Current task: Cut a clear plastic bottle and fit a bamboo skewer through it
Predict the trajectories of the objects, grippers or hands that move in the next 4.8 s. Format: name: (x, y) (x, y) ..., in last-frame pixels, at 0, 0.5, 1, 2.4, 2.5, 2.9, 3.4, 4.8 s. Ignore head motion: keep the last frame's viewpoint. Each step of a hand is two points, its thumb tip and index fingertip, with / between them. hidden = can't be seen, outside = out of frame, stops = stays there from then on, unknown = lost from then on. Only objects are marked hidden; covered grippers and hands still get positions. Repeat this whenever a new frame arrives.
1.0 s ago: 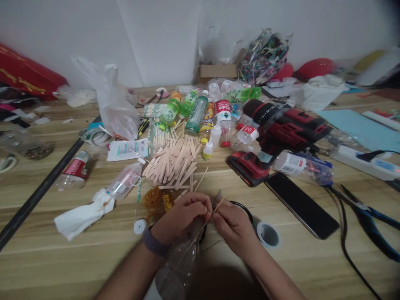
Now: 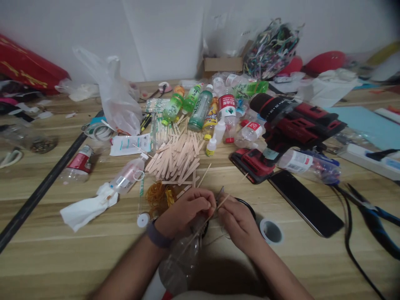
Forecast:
large clear plastic bottle with red and white label: (177, 266) (177, 267) (178, 267) (177, 267) (177, 268) (177, 269) (177, 269) (168, 266)
long bamboo skewer: (217, 208) (217, 208) (218, 209) (217, 210) (217, 211) (219, 213) (219, 213) (203, 203)
left hand: (211, 209)/(211, 213) (212, 210)/(210, 214) (213, 210)/(211, 215) (211, 210)/(210, 215) (212, 211)/(210, 216) (213, 213)/(209, 217) (212, 214)/(209, 218) (213, 198)/(209, 203)
right hand: (219, 206)/(218, 221) (218, 207)/(218, 224) (221, 207)/(219, 223) (214, 211)/(221, 225) (213, 213)/(224, 226) (214, 216)/(226, 231) (215, 216)/(217, 232) (211, 201)/(212, 201)

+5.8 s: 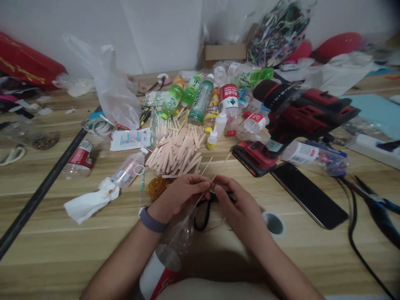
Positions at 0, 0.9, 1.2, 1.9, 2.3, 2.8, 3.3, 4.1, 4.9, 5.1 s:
large clear plastic bottle with red and white label: (167, 258) (168, 255) (168, 253) (169, 251) stops
long bamboo skewer: (204, 193) (217, 191) (216, 193) (215, 192) (214, 192) (209, 192) (209, 193) (207, 194) (211, 189) (212, 190)
left hand: (216, 185)/(208, 192) (221, 191)/(214, 201) (207, 185)/(209, 188) (217, 185)/(213, 194) (223, 184)/(216, 198) (219, 184)/(212, 195) (217, 186)/(212, 196) (212, 186)/(211, 196) (214, 186)/(213, 196) (216, 186)/(213, 197)
right hand: (216, 186)/(212, 181) (219, 184)/(221, 194) (218, 183)/(221, 194) (218, 181)/(220, 193) (215, 182)/(219, 194) (224, 197)/(217, 192) (219, 181)/(217, 194) (217, 192)/(215, 198) (221, 191)/(218, 190) (221, 188)/(220, 190)

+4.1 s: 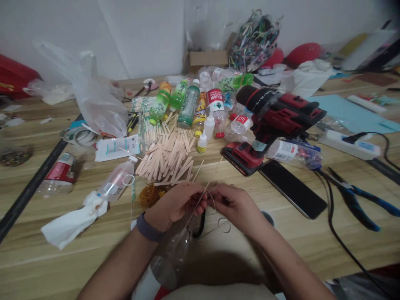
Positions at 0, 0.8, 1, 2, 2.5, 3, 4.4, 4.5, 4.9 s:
right hand: (210, 196)/(208, 202) (214, 195)/(211, 194) (213, 192)/(213, 194) (211, 192)/(209, 193) (219, 197)/(212, 197) (214, 190)/(206, 181) (212, 191)/(216, 186) (213, 191)/(214, 186) (214, 194)/(209, 181)

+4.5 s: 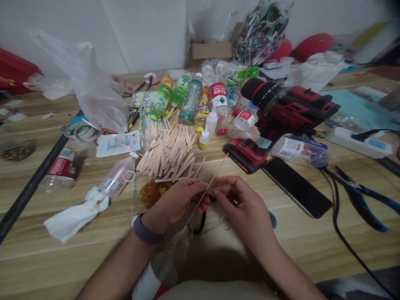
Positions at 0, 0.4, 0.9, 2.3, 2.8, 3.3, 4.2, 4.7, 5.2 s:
long bamboo skewer: (206, 192) (204, 190) (203, 190) (203, 194) (201, 192) (205, 190) (194, 190) (197, 192) (196, 196)
left hand: (211, 185)/(209, 196) (208, 187)/(207, 193) (208, 191)/(206, 188) (213, 191)/(206, 194) (202, 186)/(201, 190) (198, 171)/(194, 182) (187, 190)/(190, 197) (197, 196)/(185, 199) (202, 191)/(188, 199)
right hand: (215, 189)/(216, 183) (216, 192)/(211, 178) (215, 190)/(211, 173) (207, 190)/(210, 184) (216, 195)/(212, 203) (222, 184)/(227, 201) (205, 189)/(199, 192) (198, 195)/(217, 205) (201, 192)/(214, 202)

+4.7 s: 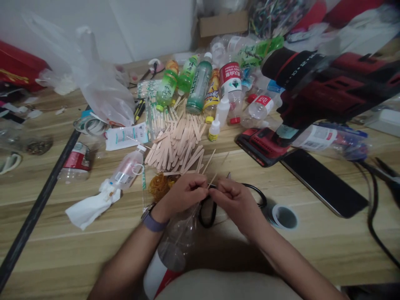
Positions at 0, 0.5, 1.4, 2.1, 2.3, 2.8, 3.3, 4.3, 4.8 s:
large clear plastic bottle with red and white label: (170, 253) (172, 252) (164, 251) (164, 251) (164, 252) (159, 262) stops
long bamboo skewer: (208, 187) (207, 191) hidden (196, 187) (203, 188) (204, 190) stops
thin curled metal wire: hidden hidden hidden (214, 182) (215, 183) (224, 200) (234, 219) (232, 215) (232, 215)
left hand: (208, 191)/(195, 194) (213, 185)/(197, 193) (214, 191)/(204, 197) (201, 167)/(198, 181) (199, 169)/(203, 175) (217, 188)/(205, 191) (216, 181)/(209, 188) (212, 174)/(216, 180) (214, 173)/(214, 181)

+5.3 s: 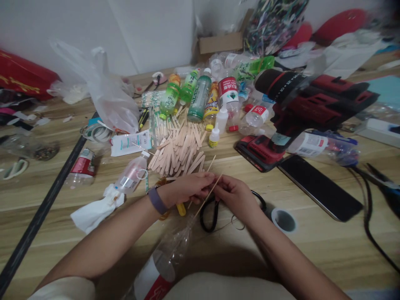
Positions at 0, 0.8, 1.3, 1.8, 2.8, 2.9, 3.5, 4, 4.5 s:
large clear plastic bottle with red and white label: (162, 265) (160, 269) (159, 272) (160, 269) (158, 270) (157, 269) (159, 270) stops
long bamboo skewer: (209, 193) (211, 196) (210, 198) (203, 197) (201, 198) (199, 197) (199, 199) (203, 201) (205, 200)
thin curled metal wire: (233, 218) (232, 219) (232, 220) (232, 219) (232, 223) (231, 224) (228, 225) (227, 226) (231, 222)
left hand: (222, 175)/(217, 185) (216, 161)/(216, 192) (220, 167)/(216, 196) (212, 185)/(202, 191) (209, 191)/(203, 197) (208, 191)/(203, 196) (203, 187)/(199, 195) (207, 188)/(202, 196) (207, 196)/(205, 202)
right hand: (210, 184)/(210, 191) (208, 188)/(205, 191) (207, 187)/(206, 192) (210, 184)/(209, 189) (211, 188)/(201, 186) (212, 187)/(201, 183) (214, 200)/(208, 203) (206, 198)/(201, 192) (210, 188)/(207, 190)

